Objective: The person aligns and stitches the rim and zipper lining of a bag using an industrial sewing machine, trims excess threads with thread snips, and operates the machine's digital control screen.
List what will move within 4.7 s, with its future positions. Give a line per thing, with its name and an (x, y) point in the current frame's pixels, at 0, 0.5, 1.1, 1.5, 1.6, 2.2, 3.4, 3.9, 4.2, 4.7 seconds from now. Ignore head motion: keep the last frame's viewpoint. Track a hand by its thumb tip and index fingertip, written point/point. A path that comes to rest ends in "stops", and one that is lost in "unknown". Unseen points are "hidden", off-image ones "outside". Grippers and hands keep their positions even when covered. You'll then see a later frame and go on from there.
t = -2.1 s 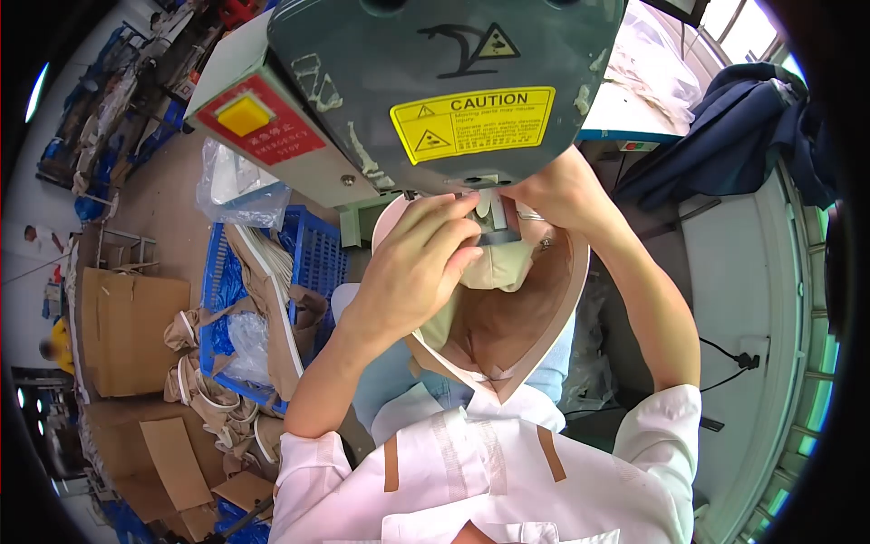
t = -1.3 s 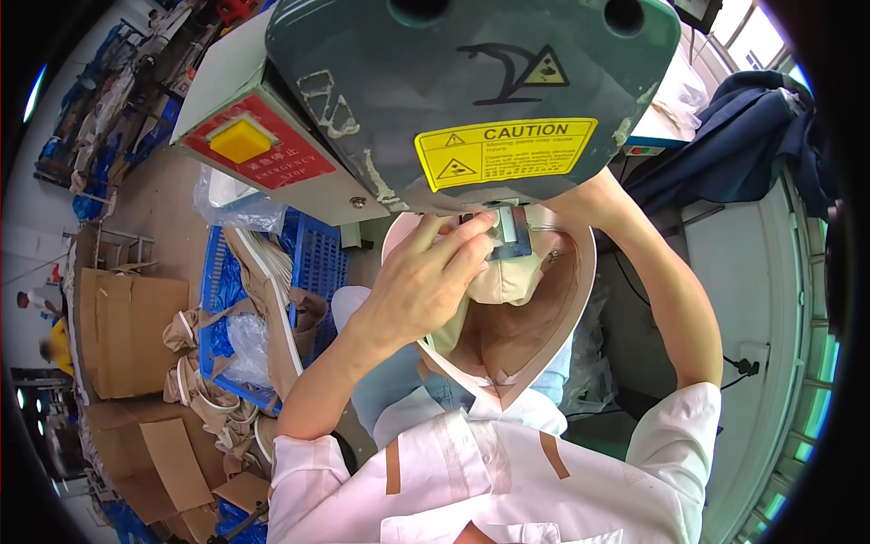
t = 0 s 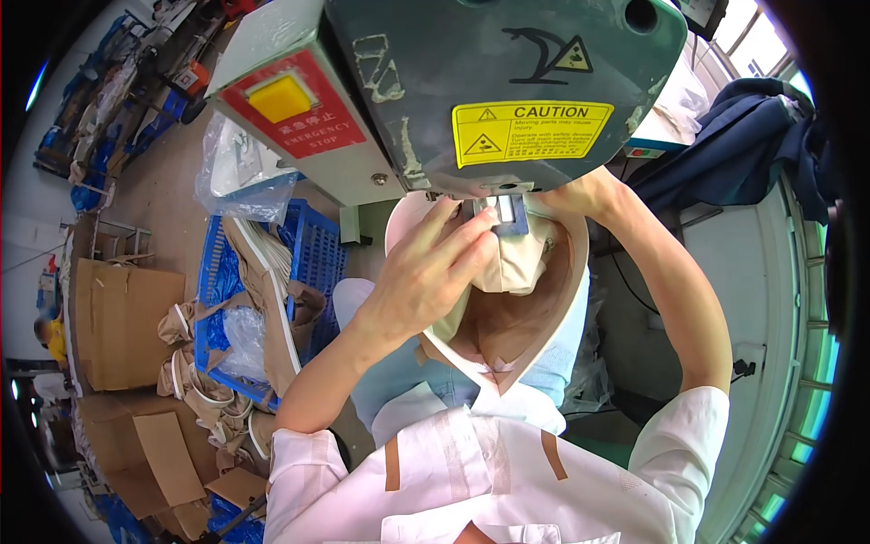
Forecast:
beige bag with cream rim: (498, 296) (494, 298) (487, 291) (474, 293) (472, 290) (465, 358) (306, 326) (386, 388) (436, 350) (497, 324)
black thread snips: hidden hidden (712, 191) (723, 151) (710, 145) (708, 188) (472, 347) (520, 294) (548, 261) (589, 208)
cream tab with metal ring: (504, 209) (513, 212) (503, 207) (509, 205) (508, 204) (497, 278) (246, 322) (380, 450) (427, 422) (502, 403)
left hand: (471, 256)/(483, 239) (484, 271)/(487, 256) (444, 196)/(442, 187) (462, 197)/(457, 175) (463, 199)/(456, 171) (454, 277)/(445, 277) (259, 365)/(261, 343) (362, 356)/(352, 332) (413, 337)/(427, 322) (465, 242)/(456, 255)
right hand: (530, 177)/(508, 161) (534, 183)/(515, 171) (716, 142)/(660, 101) (748, 74)/(676, 11) (737, 69)/(676, 12) (731, 116)/(664, 71) (439, 364)/(456, 324) (443, 347)/(438, 336) (525, 350)/(512, 317) (573, 225)/(567, 223)

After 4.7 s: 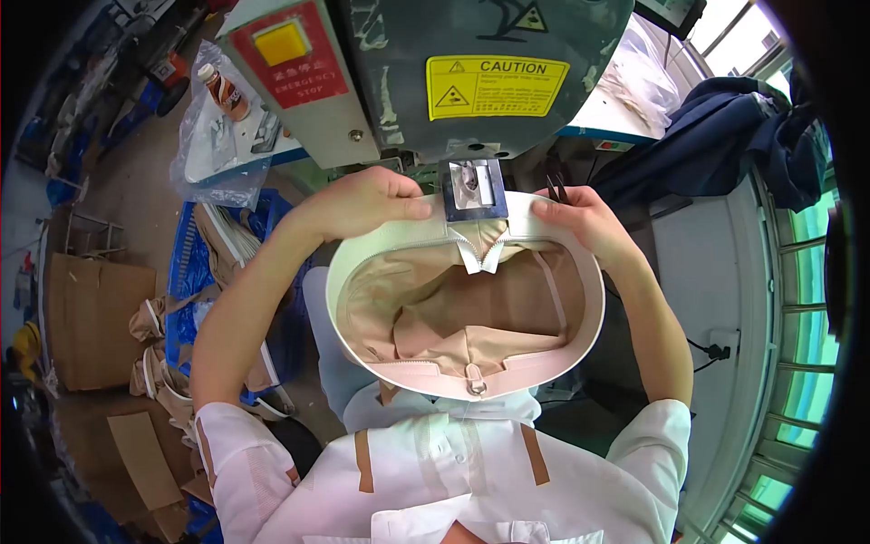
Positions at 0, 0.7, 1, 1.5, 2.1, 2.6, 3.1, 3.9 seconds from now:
beige bag with cream rim: (466, 299) (469, 292) (465, 296) (466, 279) (463, 273) (464, 263) (467, 255) (467, 251)
black thread snips: (556, 188) (566, 225) (552, 193) hidden hidden hidden hidden hidden
cream tab with metal ring: (474, 379) (475, 370) (468, 379) (486, 364) (483, 353) (485, 345) (490, 332) (502, 327)
left hand: (434, 217)/(425, 232) (428, 231)/(425, 208) (436, 221)/(441, 219) (434, 186)/(427, 167) (300, 119)/(341, 119) (411, 188)/(420, 146) (427, 178)/(422, 158) (428, 184)/(437, 153)
right hand: (540, 203)/(534, 203) (536, 225)/(526, 210) (526, 210)/(518, 224) (519, 165)/(515, 177) (515, 151)/(511, 168) (514, 156)/(516, 167) (517, 155)/(507, 159) (517, 156)/(510, 154)

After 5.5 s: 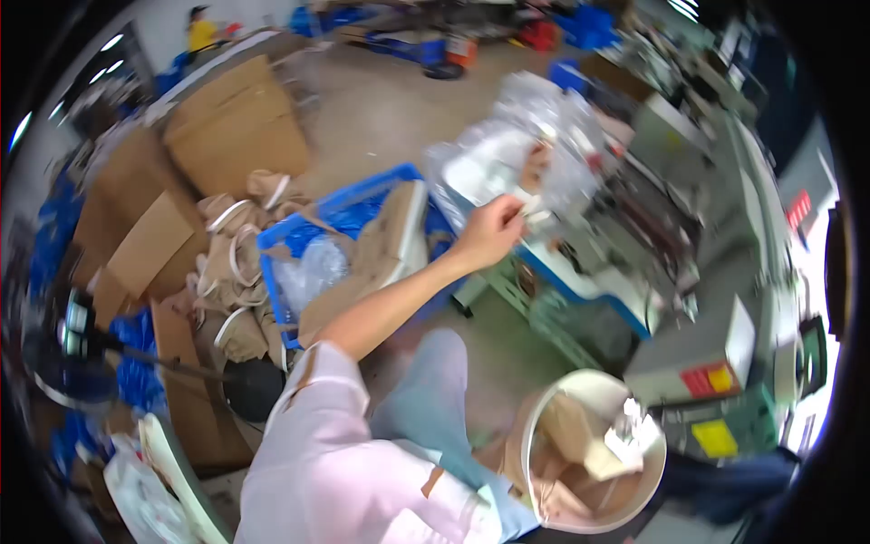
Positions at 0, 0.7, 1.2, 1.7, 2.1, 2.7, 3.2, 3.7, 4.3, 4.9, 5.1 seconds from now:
cream tab with metal ring: hidden (562, 511) (525, 503) (494, 525) (516, 520) outside outside outside outside outside outside
cream tab with metal ring: hidden hidden hidden (464, 528) (486, 493) (486, 535) outside outside outside outside outside

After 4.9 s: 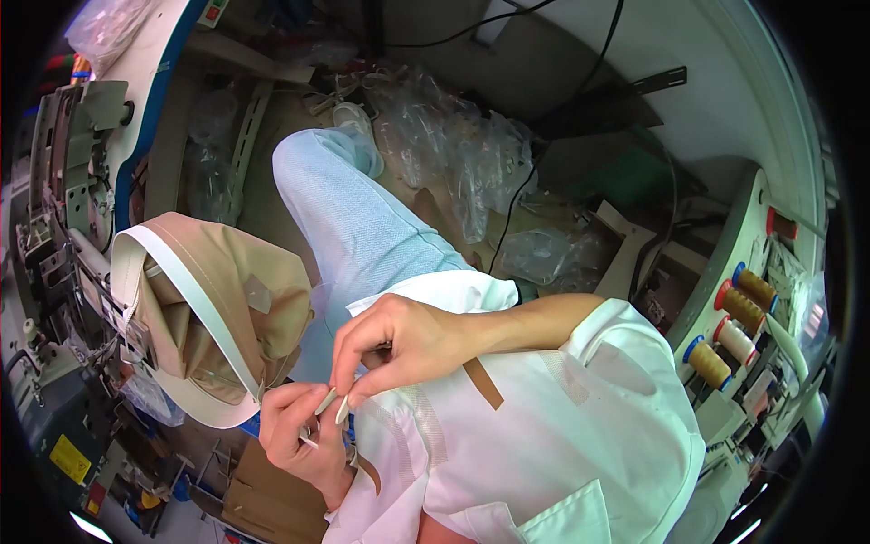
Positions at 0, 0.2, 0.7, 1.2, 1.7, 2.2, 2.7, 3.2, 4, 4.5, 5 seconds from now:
black thread snips: (381, 354) (375, 339) (354, 338) (381, 349) (394, 349) (399, 371) (252, 411) hidden hidden hidden hidden
cream tab with metal ring: (254, 390) (254, 390) (254, 390) hidden hidden hidden hidden (276, 360) stops
cream tab with metal ring: (334, 405) (338, 402) (334, 391) (333, 376) (341, 383) (337, 397) (232, 425) (137, 309) (130, 332) stops
cream tab with metal ring: (307, 437) (302, 436) (299, 417) (298, 412) (317, 435) (324, 434) (263, 471) (173, 389) (175, 366) (175, 367) (176, 380)
left hand: (343, 395)/(319, 386) (355, 408)/(328, 387) (355, 401)/(322, 378) (335, 382)/(320, 369) (325, 386)/(317, 383) (357, 390)/(329, 378) (257, 437)/(227, 420) (153, 373)/(143, 374) (169, 363)/(135, 345) (167, 363)/(134, 346) (169, 374)/(135, 357)
right hand: (362, 403)/(348, 392) (355, 403)/(348, 380) (343, 400)/(344, 370) (347, 385)/(345, 377) (357, 391)/(343, 374) (363, 391)/(340, 390) (241, 400)/(212, 414) (111, 303)/(97, 301) (145, 337)/(108, 322) (121, 314)/(117, 311) (122, 296)/(118, 301)

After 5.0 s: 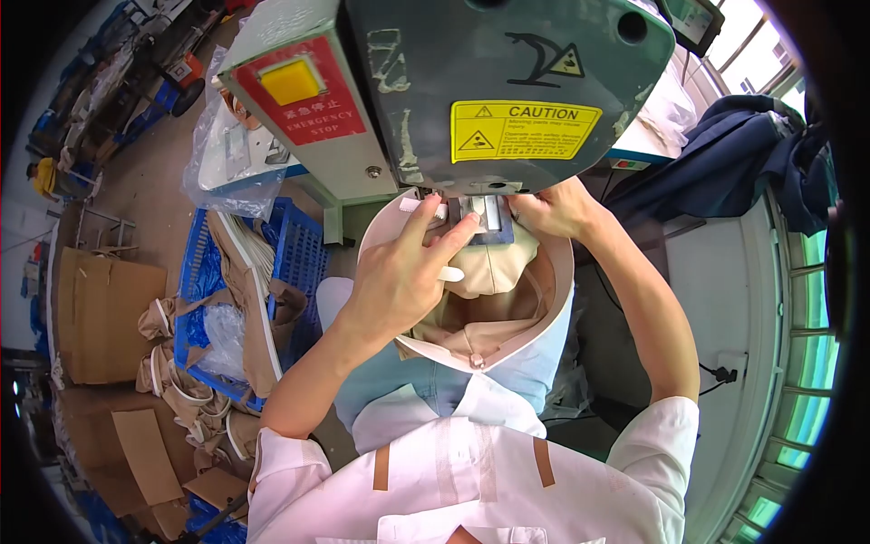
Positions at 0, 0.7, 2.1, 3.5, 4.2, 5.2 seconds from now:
beige bag with cream rim: (473, 286) (468, 284) (443, 329) (171, 354) hidden hidden
beige bag with cream rim: hidden hidden hidden (229, 327) (213, 298) (354, 331)
black thread snips: hidden hidden (711, 177) (512, 322) hidden (428, 329)
cream tab with metal ring: (477, 360) (472, 364) (446, 428) hidden hidden hidden
cream tab with metal ring: (488, 214) (489, 214) (484, 267) hidden hidden hidden
cream tab with metal ring: (450, 273) (450, 292) (440, 274) hidden hidden (340, 403)
left hand: (434, 253)/(472, 219) (438, 273)/(474, 231) (448, 261)/(439, 259) (128, 403)/(132, 399) (251, 349)/(245, 344) (362, 427)/(348, 390)
right hand: (516, 194)/(494, 179) (513, 194)/(499, 180) (748, 123)/(684, 59) (498, 324)/(491, 300) (429, 361)/(427, 349) (410, 342)/(409, 312)

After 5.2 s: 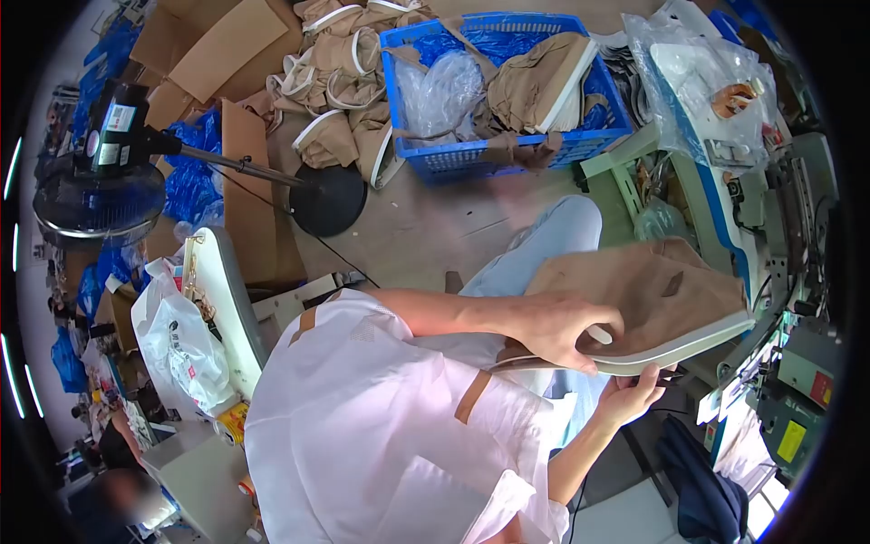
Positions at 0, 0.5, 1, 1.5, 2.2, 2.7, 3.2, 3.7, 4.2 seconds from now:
beige bag with cream rim: (639, 306) (690, 346) (642, 423) (675, 402) (678, 393) (674, 393) (668, 387) (707, 414) (707, 414)
black thread snips: (661, 377) (681, 439) (690, 463) hidden hidden hidden hidden (721, 466) (730, 440)
cream tab with metal ring: (598, 335) (680, 313) hidden hidden hidden hidden hidden (759, 348) (733, 405)
left hand: (592, 373)/(616, 340) (689, 293)/(729, 306) (700, 372)/(683, 350) (721, 367)/(711, 342) (729, 313)/(738, 274) (734, 284)/(739, 254) (729, 315)/(724, 296) (789, 319)/(768, 356) (722, 414)/(746, 399)
right hand: (649, 367)/(660, 349) (683, 419)/(703, 399) (694, 457)/(680, 453) (724, 414)/(720, 405) (732, 405)/(733, 392) (734, 412)/(735, 398) (729, 404)/(733, 391) (724, 441)/(733, 431) (727, 416)/(723, 407)

